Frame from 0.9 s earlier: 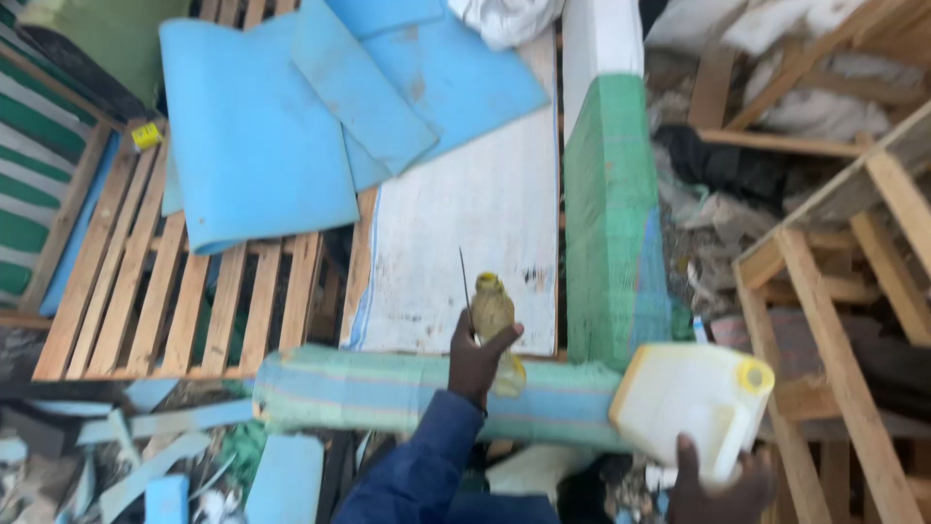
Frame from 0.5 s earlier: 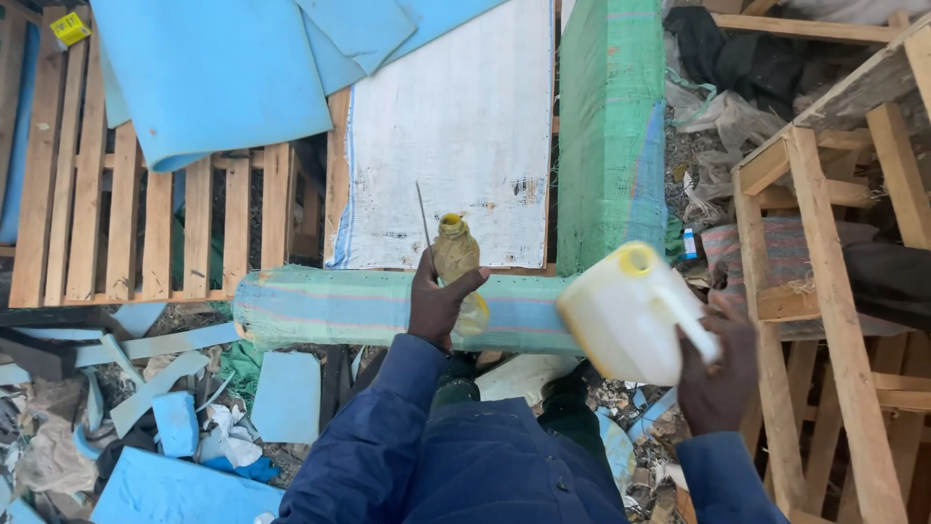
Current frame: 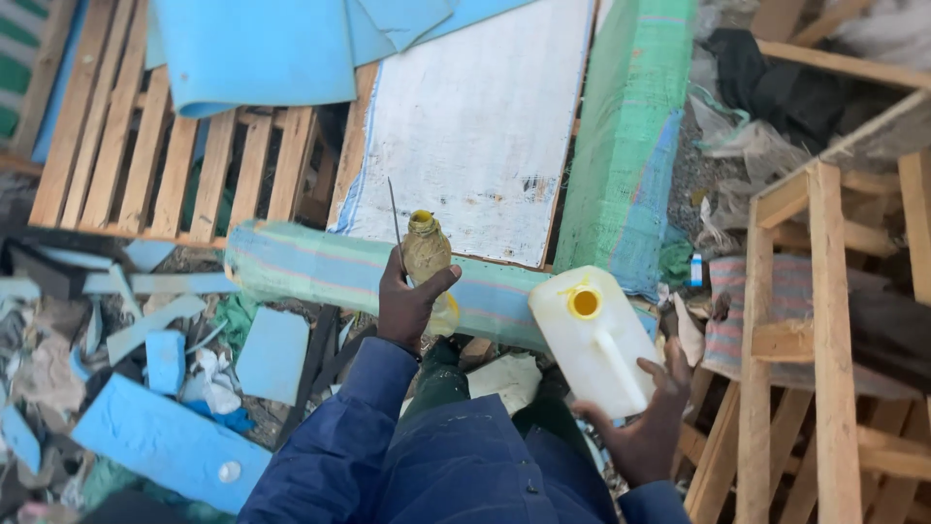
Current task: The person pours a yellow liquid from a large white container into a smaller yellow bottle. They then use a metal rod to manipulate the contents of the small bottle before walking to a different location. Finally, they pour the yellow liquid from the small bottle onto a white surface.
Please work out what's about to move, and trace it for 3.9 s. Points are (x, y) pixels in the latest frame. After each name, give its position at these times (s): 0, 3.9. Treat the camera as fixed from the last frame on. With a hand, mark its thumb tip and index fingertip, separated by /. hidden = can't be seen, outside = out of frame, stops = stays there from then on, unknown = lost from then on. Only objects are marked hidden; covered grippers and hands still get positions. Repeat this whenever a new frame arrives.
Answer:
large white plastic jug with yellow spout: (594, 342) (661, 252)
small yellow plastic bottle: (429, 262) (129, 311)
left hand: (453, 270)/(418, 229) (98, 308)/(100, 296)
right hand: (575, 406)/(644, 362) (723, 125)/(712, 154)

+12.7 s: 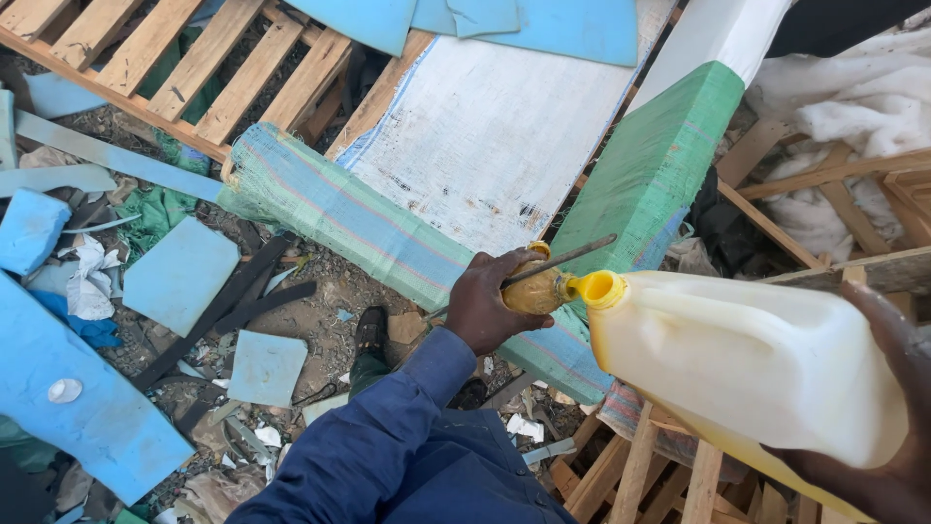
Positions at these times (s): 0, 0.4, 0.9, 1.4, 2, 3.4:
large white plastic jug with yellow spout: hidden (724, 376) (733, 374) (743, 362) (662, 245) (522, 215)
small yellow plastic bottle: (534, 290) (533, 284) (538, 285) (547, 285) (555, 164) (554, 138)
thin flat metal rod: (527, 272) (523, 265) (527, 269) (535, 271) (573, 114) (533, 89)
small yellow bottle cap: (537, 250) (537, 244) (541, 246) (553, 245) (561, 131) hidden
left hand: (550, 326)/(539, 253) (549, 321)/(534, 247) (548, 322)/(543, 249) (559, 318)/(552, 244) (568, 195)/(557, 136) (579, 139)/(545, 122)

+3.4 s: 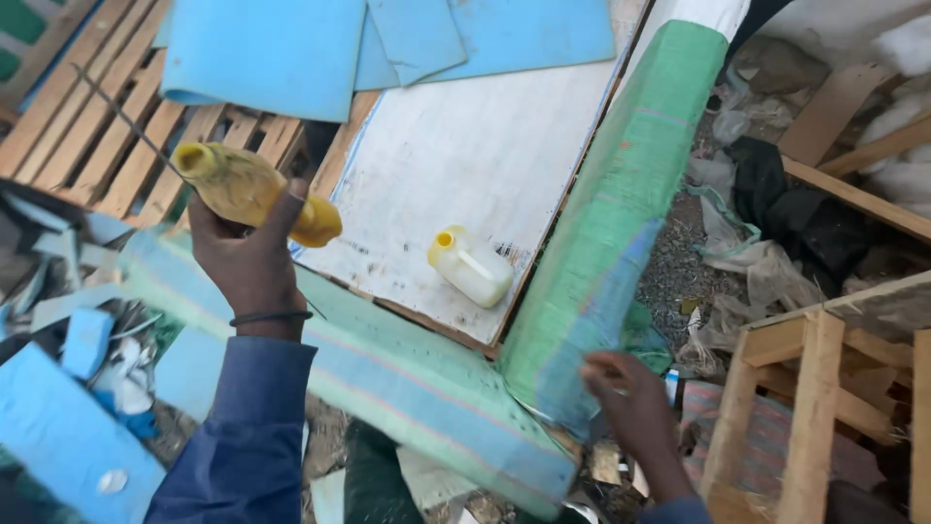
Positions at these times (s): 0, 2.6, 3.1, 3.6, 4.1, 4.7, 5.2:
small yellow plastic bottle: (255, 192) outside outside outside outside outside outside
thin flat metal rod: (153, 146) outside outside outside outside outside outside
left hand: (296, 185)/(238, 175) outside outside outside outside outside outside

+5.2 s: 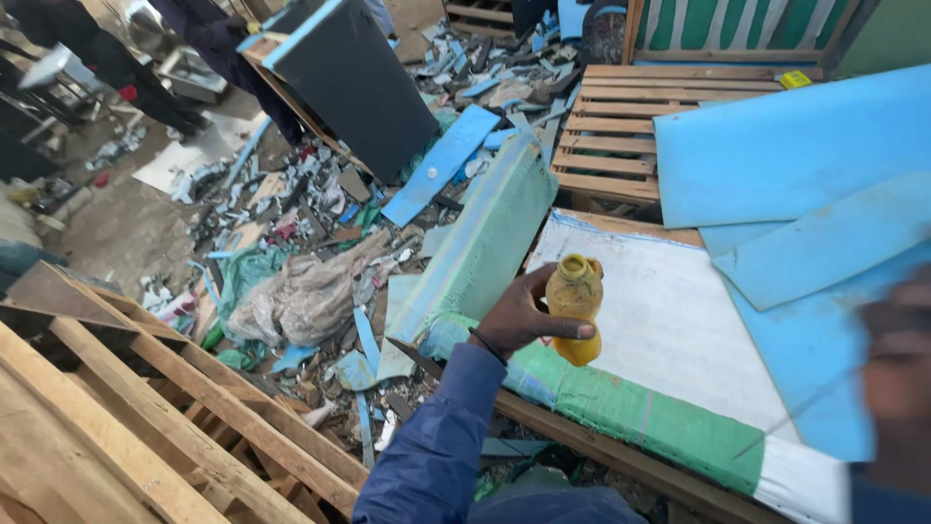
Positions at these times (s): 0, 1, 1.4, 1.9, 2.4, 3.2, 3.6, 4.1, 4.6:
small yellow plastic bottle: (575, 309) (468, 297) (490, 279) (511, 298) (564, 315) (558, 299) (542, 298) (518, 293) (521, 308)
thin flat metal rod: (622, 256) (629, 272) (543, 201) (570, 232) (653, 306) (626, 280) (620, 261) (594, 242) (580, 243)
small yellow bottle cap: (621, 267) (582, 230) (506, 205) (537, 243) (595, 295) (595, 289) (574, 271) (557, 260) (549, 277)
left hand: (586, 331)/(592, 273) (469, 311)/(484, 262) (511, 283)/(519, 260) (528, 306)/(549, 307) (584, 343)/(585, 311) (571, 332)/(581, 297) (561, 327)/(573, 299) (544, 310)/(555, 289) (545, 332)/(552, 308)

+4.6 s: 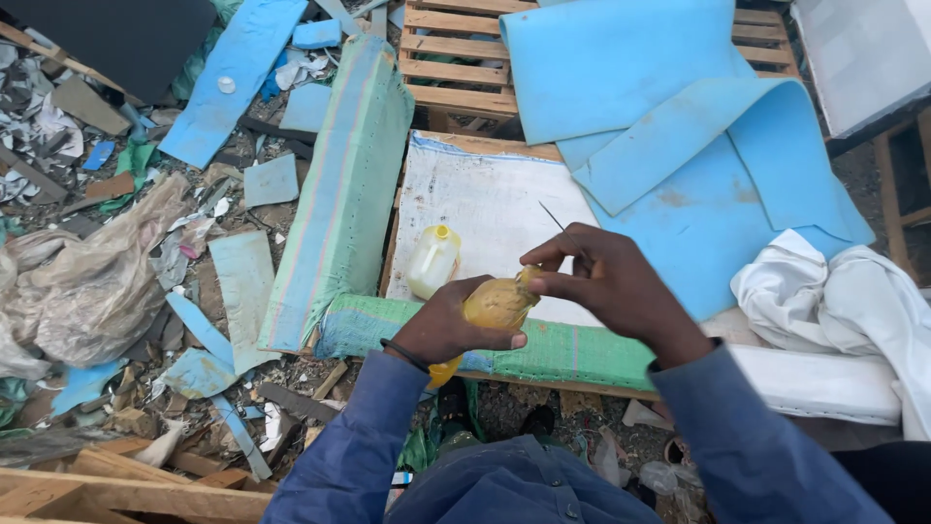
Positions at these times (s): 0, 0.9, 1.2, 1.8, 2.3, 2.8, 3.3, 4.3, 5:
small yellow plastic bottle: (487, 313) (477, 308) (473, 306) (465, 312) (494, 366) (503, 362) (517, 351) (537, 313) (543, 306)
thin flat metal rod: (567, 231) (586, 238) (560, 262) (552, 273) (585, 348) (626, 368) (645, 361) (632, 292) hidden
small yellow bottle cap: (532, 279) (520, 282) (512, 282) (494, 287) (532, 349) (550, 354) (573, 342) (588, 294) (593, 283)
left hand: (534, 344)/(519, 301) (511, 336)/(486, 289) (509, 337)/(486, 290) (500, 347)/(491, 303) (524, 400)/(518, 350) (524, 403)/(523, 349) (549, 380)/(532, 322) (577, 341)/(547, 287) (579, 341)/(553, 294)
right hand: (527, 281)/(531, 263) (539, 285)/(535, 237) (515, 296)/(507, 259) (503, 298)/(488, 272) (532, 366)/(530, 333) (612, 383)/(533, 344) (598, 370)/(572, 327) (581, 303)/(608, 313) (591, 316)/(595, 245)

